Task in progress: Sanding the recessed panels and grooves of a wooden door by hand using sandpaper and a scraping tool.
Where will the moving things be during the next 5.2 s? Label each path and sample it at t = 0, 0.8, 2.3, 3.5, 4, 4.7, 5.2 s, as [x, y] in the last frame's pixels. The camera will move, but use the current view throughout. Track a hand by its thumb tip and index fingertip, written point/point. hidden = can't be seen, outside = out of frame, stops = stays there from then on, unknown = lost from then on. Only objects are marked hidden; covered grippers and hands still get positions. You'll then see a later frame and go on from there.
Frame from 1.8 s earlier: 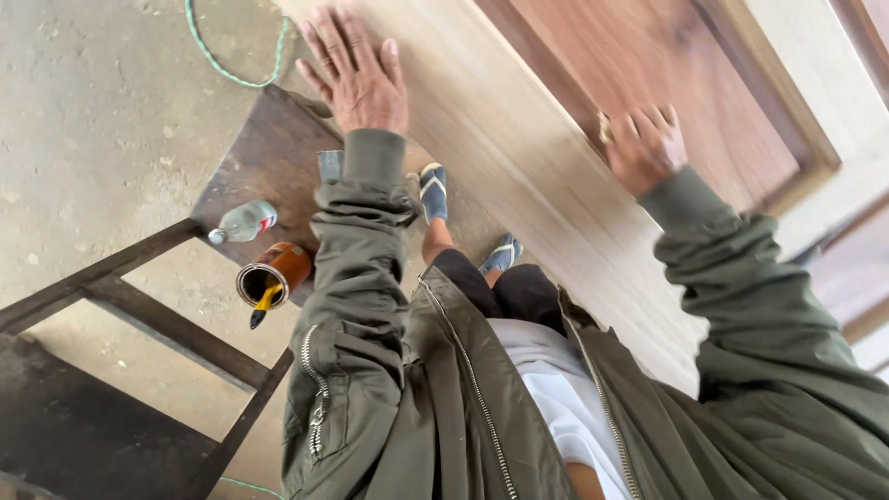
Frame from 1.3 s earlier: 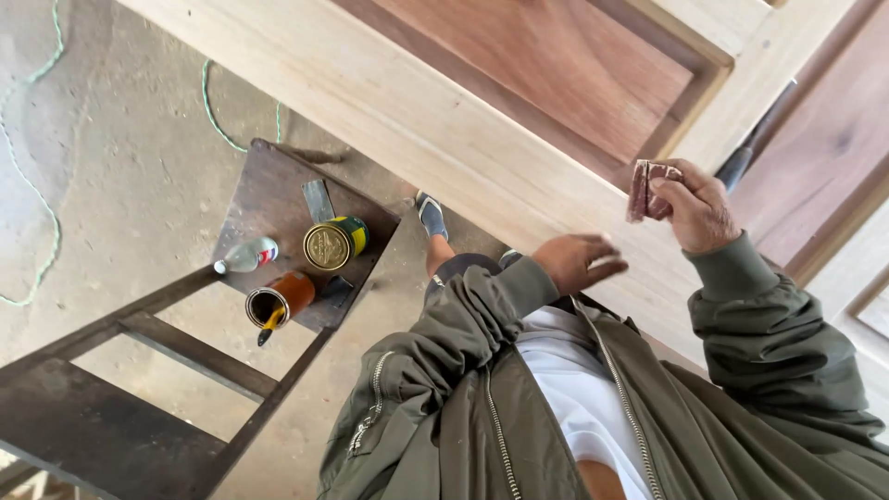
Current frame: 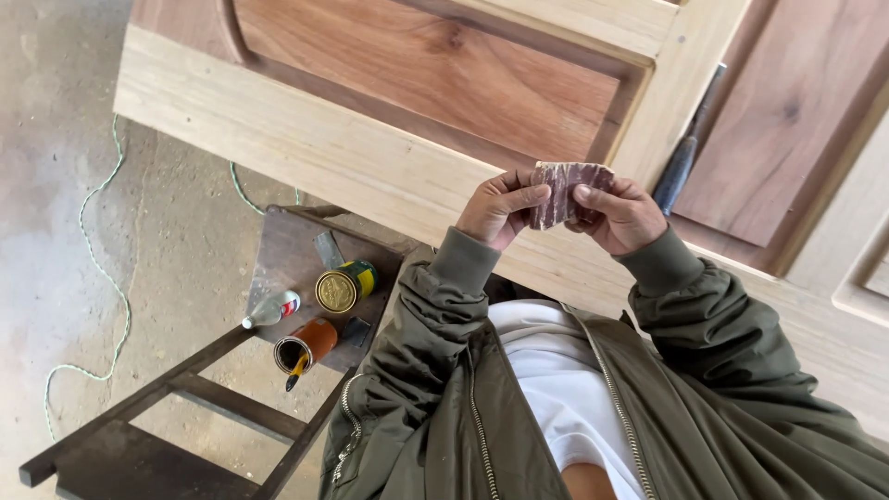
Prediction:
folded reddish-brown sandpaper: [569, 192] [537, 190] [522, 145] [384, 72] [389, 96] [235, 52] [236, 50]
left hand: [548, 190]/[545, 186] [539, 180]/[534, 165] [494, 129]/[498, 143] [375, 117]/[384, 123] [243, 110]/[212, 118] [223, 49]/[226, 51] [203, 70]/[214, 69]
right hand: [578, 192]/[577, 194] [555, 199]/[550, 178] [528, 157]/[524, 150] [397, 86]/[383, 64] [421, 110]/[391, 101] [236, 45]/[219, 31] [242, 38]/[226, 30]

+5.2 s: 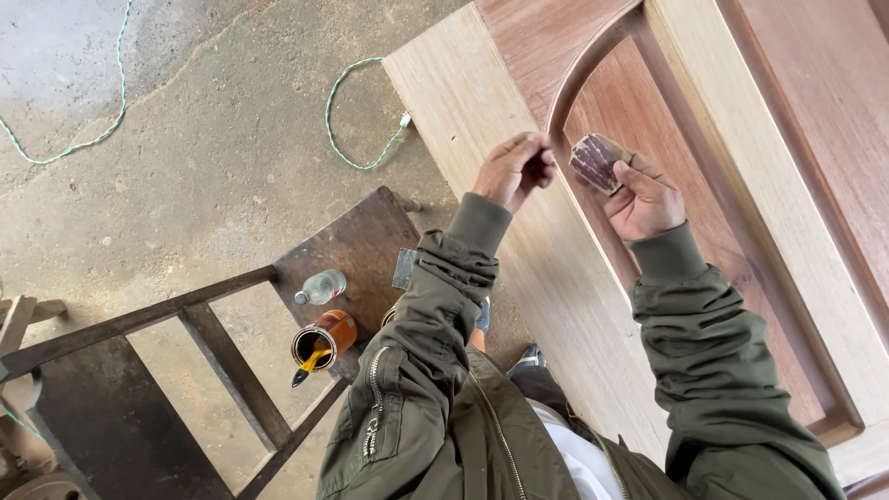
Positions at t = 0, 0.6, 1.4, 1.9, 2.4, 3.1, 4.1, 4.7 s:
folded reddish-brown sandpaper: [597, 164] [579, 142] [559, 118] hidden hidden hidden hidden hidden
left hand: [539, 137]/[548, 145] [512, 139]/[484, 114] [511, 137]/[481, 113] [516, 124]/[482, 96] stops
right hand: [617, 164]/[608, 144] [618, 227]/[605, 208] [572, 144]/[558, 124] [568, 141]/[558, 111] [599, 190]/[593, 160] [580, 125]/[565, 95] [620, 194]/[603, 166] [623, 165]/[605, 137]

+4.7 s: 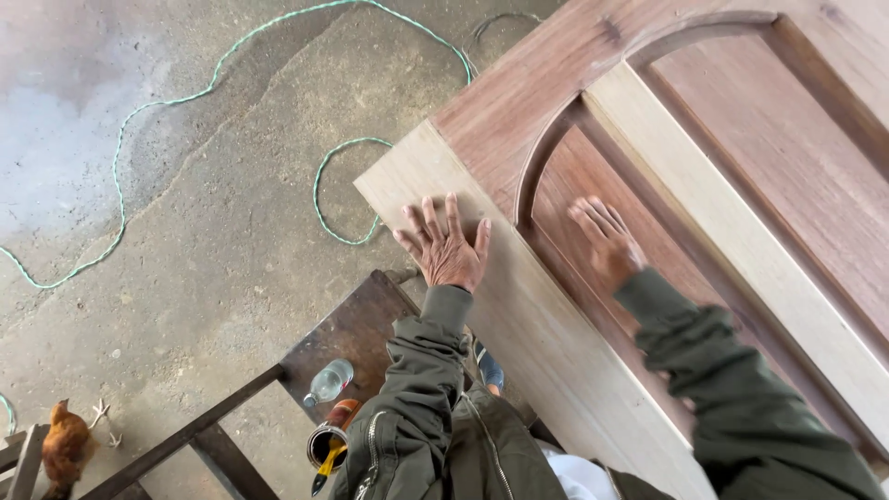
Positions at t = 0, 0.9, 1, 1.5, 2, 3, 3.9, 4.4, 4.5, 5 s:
right hand: [596, 233]/[573, 212] [598, 213]/[574, 189] [636, 249]/[614, 225] [606, 204]/[585, 182] [596, 175]/[576, 151] [596, 183]/[569, 167] [553, 176]/[534, 166] [551, 189]/[536, 179] [544, 179]/[530, 170] [545, 186]/[528, 177]

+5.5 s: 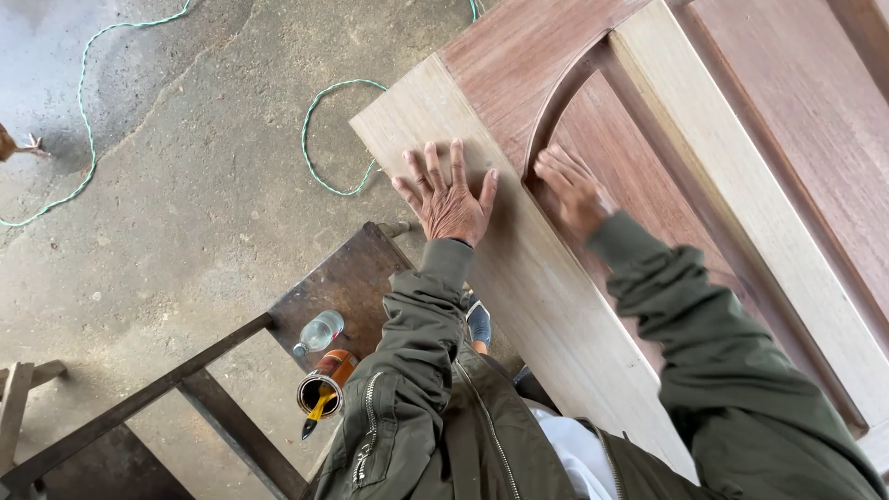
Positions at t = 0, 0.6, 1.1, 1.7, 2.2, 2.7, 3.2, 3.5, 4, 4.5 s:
left hand: [495, 174]/[456, 143] [490, 171]/[452, 143] [538, 217]/[500, 183] [548, 222]/[503, 188] stops
right hand: [554, 178]/[534, 167] [546, 171]/[527, 160] [690, 385]/[673, 365] [659, 351]/[656, 332] [597, 215]/[576, 197] [632, 256]/[613, 238] [687, 317]/[667, 299] [582, 162]/[566, 144] [652, 260]/[634, 243] [710, 313]/[691, 293]

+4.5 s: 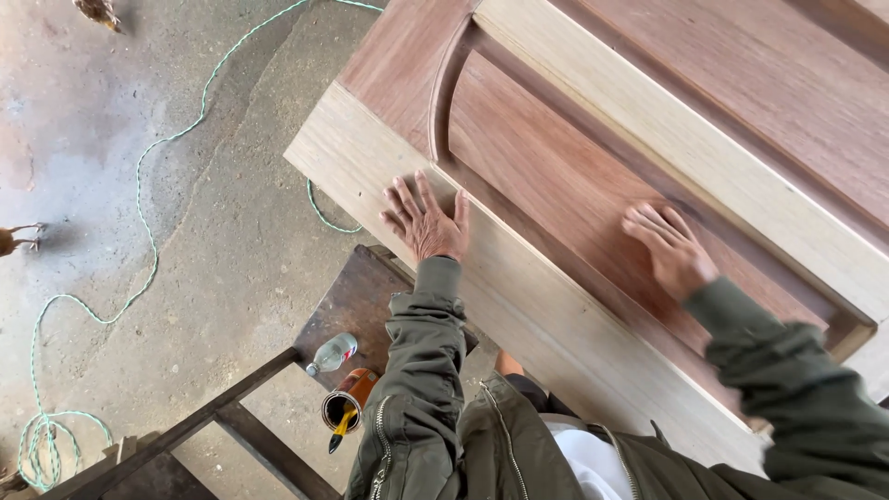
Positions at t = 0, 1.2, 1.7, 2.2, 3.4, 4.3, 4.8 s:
right hand: [654, 242]/[625, 226] [535, 141]/[515, 117] [619, 206]/[604, 186] [603, 188]/[576, 159] [700, 280]/[672, 261] [739, 308]/[710, 287] [793, 339]/[768, 310]

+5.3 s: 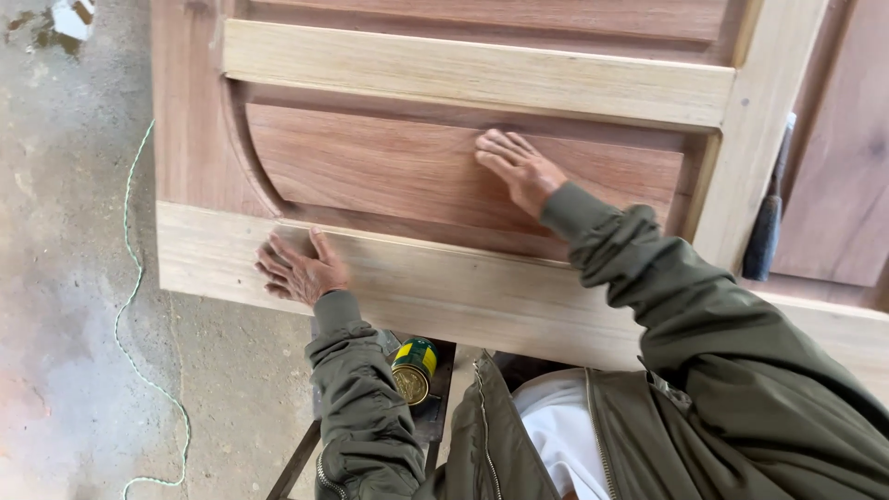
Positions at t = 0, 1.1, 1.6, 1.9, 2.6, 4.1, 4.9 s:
folded reddish-brown sandpaper: hidden [513, 138] [557, 153] [586, 163] [661, 189] [458, 174] [451, 167]
left hand: [313, 229]/[272, 234] [303, 212]/[256, 205] [302, 212]/[256, 203] [302, 213]/[254, 204] [299, 209]/[251, 202] [395, 228]/[342, 215] [440, 265]/[395, 258]
right hand: [507, 169]/[476, 156] [518, 185]/[506, 145] [512, 206]/[498, 172] [649, 210]/[650, 176] [666, 205]/[657, 180] [466, 188]/[443, 182] [477, 166]/[457, 176]

